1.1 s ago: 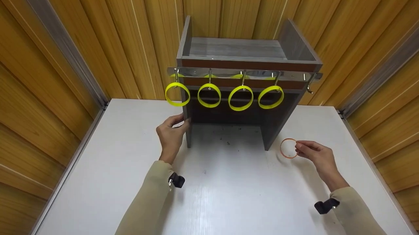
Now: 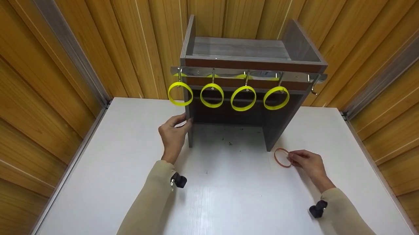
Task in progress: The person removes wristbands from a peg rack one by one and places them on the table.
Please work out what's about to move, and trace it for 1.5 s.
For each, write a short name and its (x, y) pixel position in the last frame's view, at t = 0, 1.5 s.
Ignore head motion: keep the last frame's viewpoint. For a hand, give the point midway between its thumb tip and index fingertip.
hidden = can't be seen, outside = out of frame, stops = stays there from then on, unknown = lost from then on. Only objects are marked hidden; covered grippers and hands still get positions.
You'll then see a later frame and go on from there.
right hand: (294, 156) (307, 127)

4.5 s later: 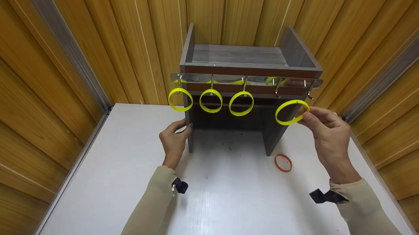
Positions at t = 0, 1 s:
yellow wristband: (292, 112) (308, 129)
right hand: (309, 115) (323, 133)

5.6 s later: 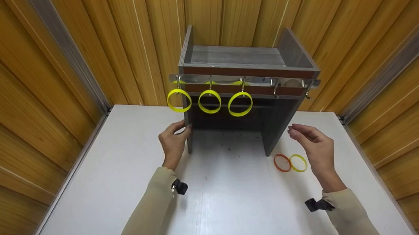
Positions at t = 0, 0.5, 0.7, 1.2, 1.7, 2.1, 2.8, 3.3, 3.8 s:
yellow wristband: (240, 104) (240, 104) (240, 104) (240, 104) (240, 104) (241, 104) (245, 103) (256, 109) (268, 114)
right hand: (296, 132) (282, 125) (277, 123) (265, 114) (254, 109) (254, 108) (260, 107) (271, 113) (283, 119)

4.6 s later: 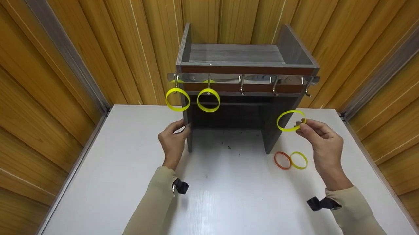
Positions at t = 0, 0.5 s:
yellow wristband: (291, 121) (305, 125)
right hand: (306, 127) (319, 132)

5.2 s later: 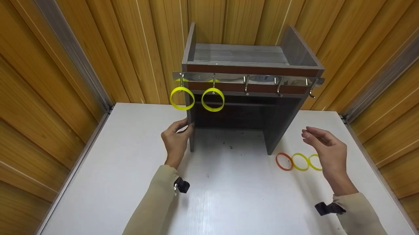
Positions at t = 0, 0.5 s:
right hand: (310, 134) (296, 126)

